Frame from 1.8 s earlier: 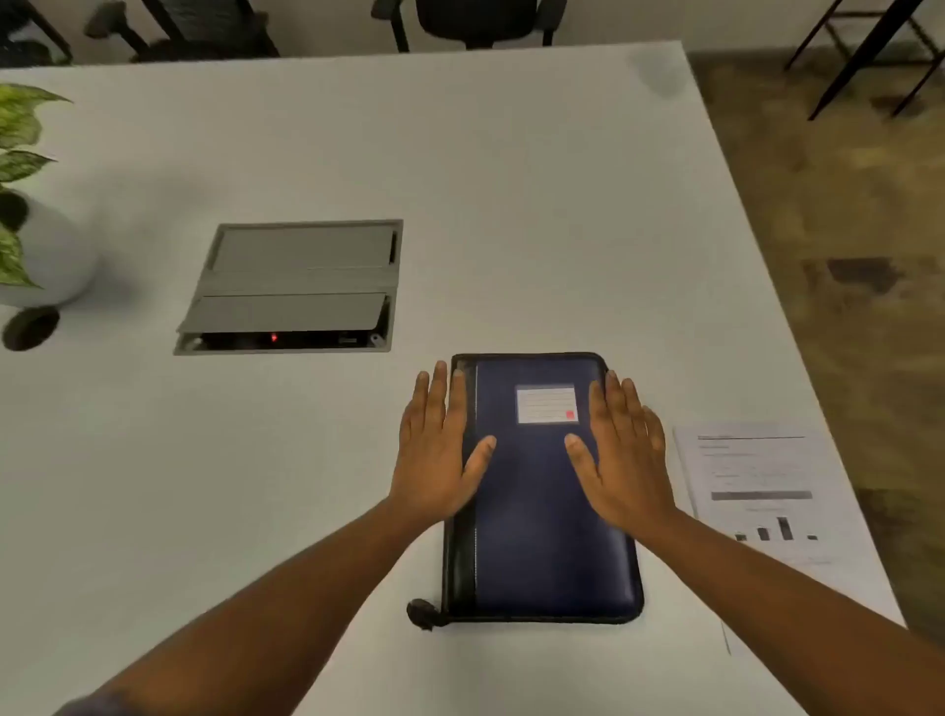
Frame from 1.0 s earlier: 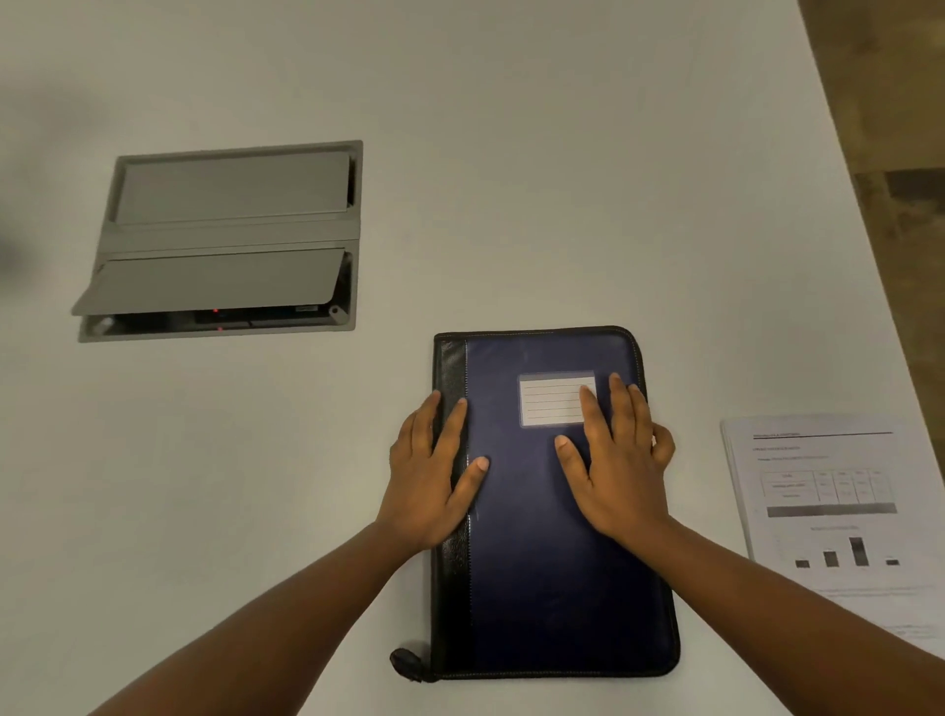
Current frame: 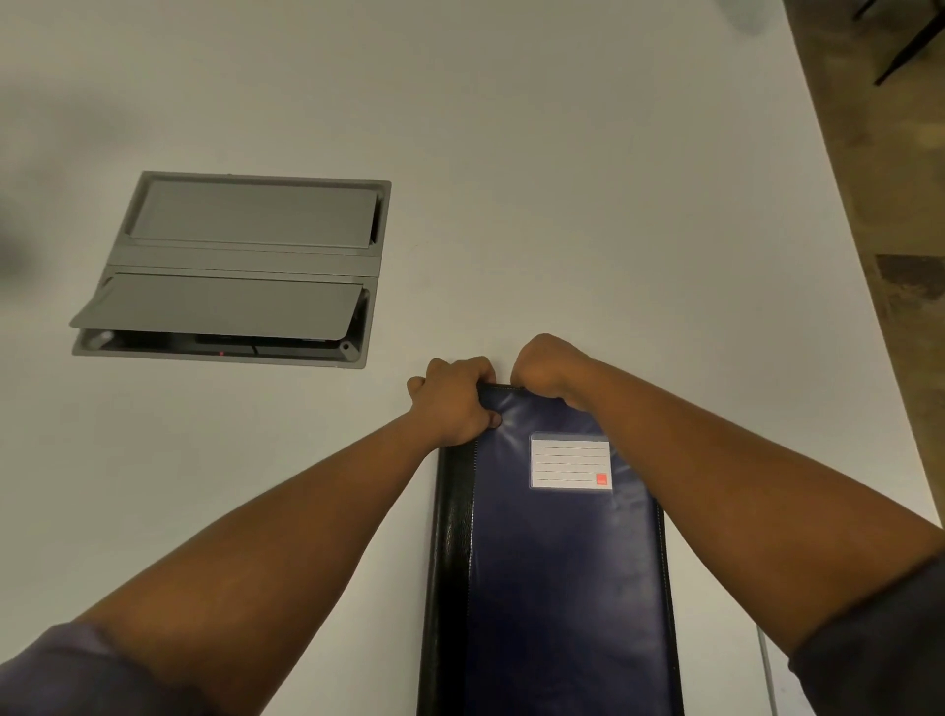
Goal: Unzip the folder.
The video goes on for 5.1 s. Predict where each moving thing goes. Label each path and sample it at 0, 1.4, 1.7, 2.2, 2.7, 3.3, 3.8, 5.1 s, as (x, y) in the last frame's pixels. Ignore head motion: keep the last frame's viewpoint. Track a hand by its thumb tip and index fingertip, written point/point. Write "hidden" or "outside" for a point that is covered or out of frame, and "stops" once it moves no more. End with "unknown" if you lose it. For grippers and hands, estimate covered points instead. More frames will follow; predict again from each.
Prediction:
left hand: (499, 416)/(491, 385) (520, 408)/(517, 384) (625, 403)/(615, 395) (631, 388)/(628, 401) (650, 404)/(625, 392) (674, 473)/(604, 385) (668, 471)/(601, 383) (688, 559)/(602, 454)
right hand: (527, 385)/(525, 389) (655, 407)/(646, 404) (656, 415)/(649, 407) (677, 435)/(657, 438) (662, 440)/(655, 436) (667, 443)/(658, 437) (674, 510)/(668, 519) (679, 592)/(669, 591)

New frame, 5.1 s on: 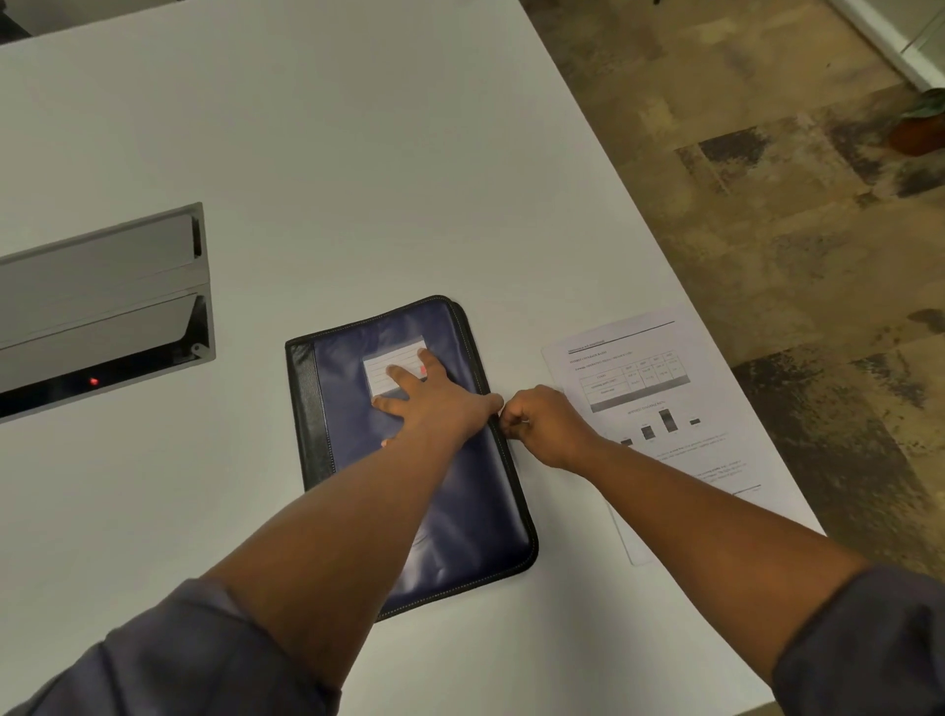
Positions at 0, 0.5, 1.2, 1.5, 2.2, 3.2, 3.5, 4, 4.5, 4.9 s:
left hand: (502, 401)/(424, 352) (499, 396)/(421, 353) (495, 594)/(530, 502) (496, 585)/(529, 497) (495, 585)/(528, 496) (457, 601)/(490, 501) (459, 599)/(490, 500) (462, 598)/(488, 497) (463, 595)/(485, 502) (445, 594)/(456, 516)
right hand: (510, 432)/(502, 434) (556, 523)/(545, 535) (543, 535)/(541, 545) (544, 531)/(542, 539) (496, 600)/(490, 600) (445, 625)/(447, 617) (438, 627)/(439, 621) (364, 653)/(362, 656) (354, 680)/(357, 686) (464, 605)/(460, 610)

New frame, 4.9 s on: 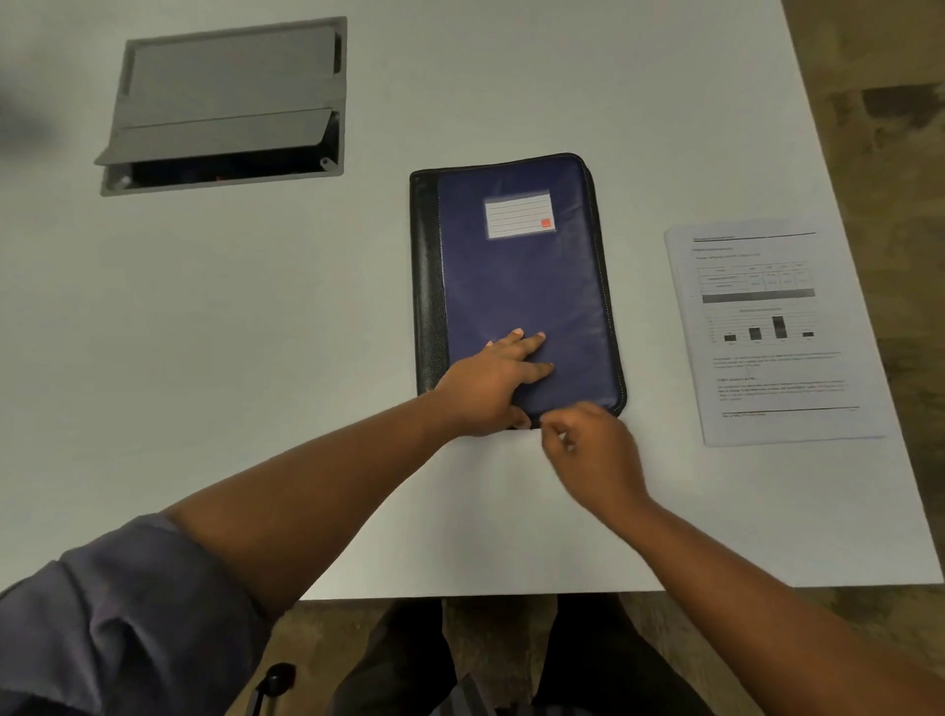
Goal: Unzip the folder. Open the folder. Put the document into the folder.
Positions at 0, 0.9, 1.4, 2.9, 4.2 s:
navy blue zip folder: (515, 292) (511, 285) (455, 301) (432, 320) (431, 321)
left hand: (527, 421)/(549, 360) (451, 396)/(421, 340) (370, 240)/(378, 229) (362, 378)/(320, 317) (683, 385)/(683, 313)
right hand: (548, 429)/(543, 432) (614, 341)/(617, 330) (414, 338)/(407, 310) (558, 410)/(598, 343) (800, 353)/(849, 332)

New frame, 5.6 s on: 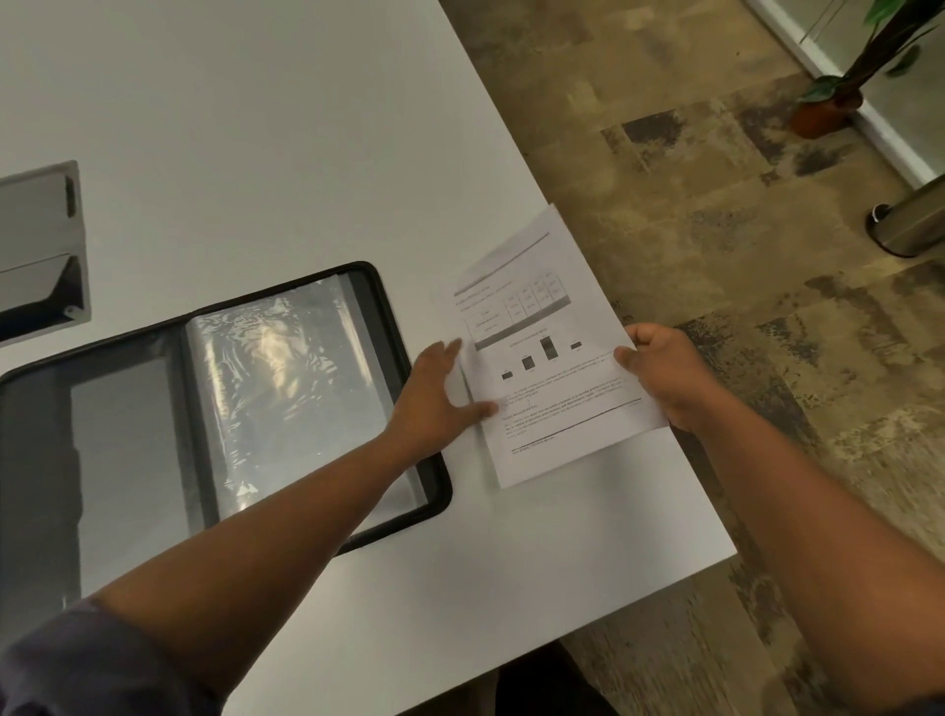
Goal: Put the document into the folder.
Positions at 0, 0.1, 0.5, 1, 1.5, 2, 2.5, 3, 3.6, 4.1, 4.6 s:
printed document with bar chart: (543, 351) (536, 339) (366, 321) (185, 283) (205, 276) (285, 179) (312, 159) (245, 142) (217, 195) (262, 206) (272, 216)
left hand: (498, 404)/(454, 337) (465, 370)/(419, 334) (275, 354)/(288, 335) (68, 325)/(69, 296) (109, 296)/(118, 278) (196, 293)/(210, 283) (262, 311)/(257, 306) (251, 313)/(253, 307) (249, 312)/(249, 308) (187, 274)/(185, 262) (202, 293)/(219, 282)
right hand: (616, 349)/(603, 343) (609, 342)/(596, 333) (438, 328)/(422, 314) (248, 294)/(237, 267) (257, 269)/(241, 246) (329, 190)/(319, 173) (349, 178)/(348, 164) (287, 175)/(285, 164) (267, 213)/(252, 195) (307, 224)/(302, 210) (318, 233)/(314, 220)

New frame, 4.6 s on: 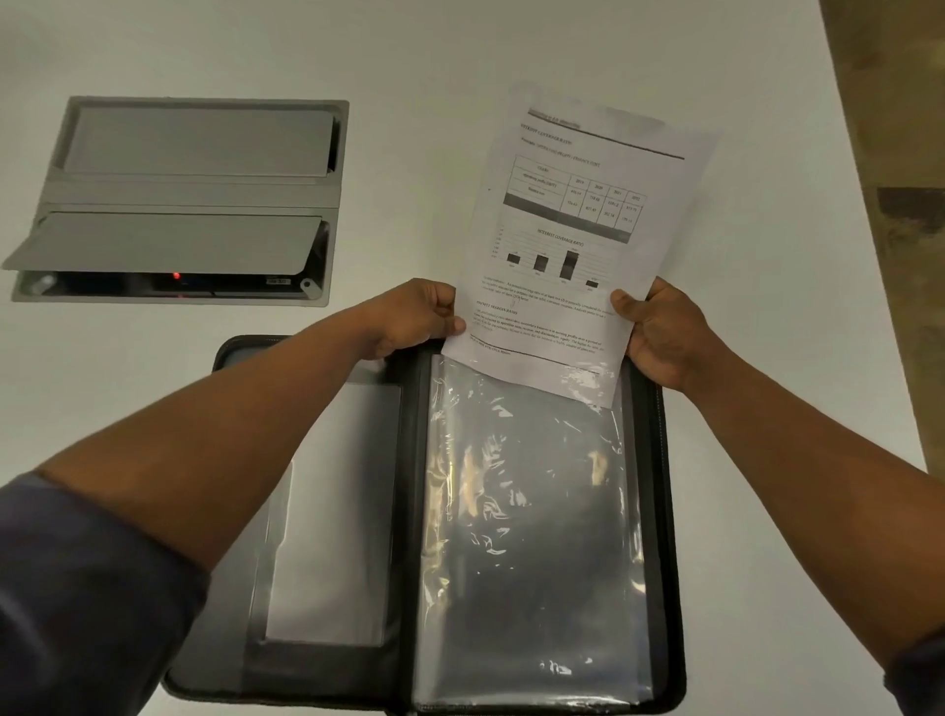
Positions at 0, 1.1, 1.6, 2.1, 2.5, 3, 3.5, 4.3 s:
printed document with bar chart: (558, 254) (526, 304) (527, 330) (526, 365) (526, 396) (526, 427) (526, 459) (525, 492)
left hand: (462, 329)/(480, 319) (458, 311)/(463, 290) (447, 291)/(451, 276) (449, 294)/(456, 289) (453, 307)/(460, 303) (459, 316)/(465, 312) (456, 327)/(466, 327) (486, 373)/(486, 374)
right hand: (612, 298)/(605, 276) (587, 319)/(575, 298) (590, 312)/(579, 296) (592, 305)/(581, 297) (595, 302)/(585, 297) (595, 308)/(587, 289) (580, 335)/(558, 326) (552, 358)/(539, 361)

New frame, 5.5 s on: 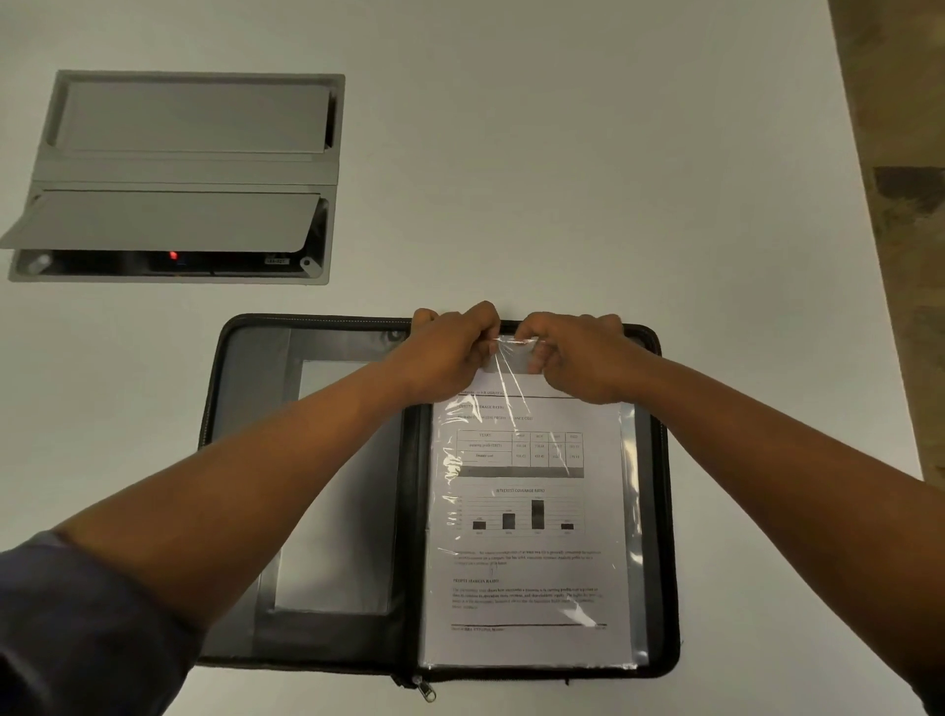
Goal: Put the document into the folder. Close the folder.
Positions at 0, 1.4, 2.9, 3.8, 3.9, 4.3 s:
navy blue zip folder: (428, 487) (428, 487) (428, 503) (560, 513) (574, 500) (559, 483)
printed document with bar chart: (526, 514) (541, 544) (541, 544) (541, 544) hidden hidden
left hand: (481, 347)/(491, 342) (481, 641)/(453, 524) (164, 506)/(165, 525) (537, 571)/(526, 497) (530, 566)/(507, 486) (520, 589)/(495, 495)
right hand: (553, 361)/(520, 340) (557, 604)/(583, 521) (423, 555)/(453, 478) (682, 581)/(652, 558) (697, 565)/(674, 550) (658, 557)/(678, 517)

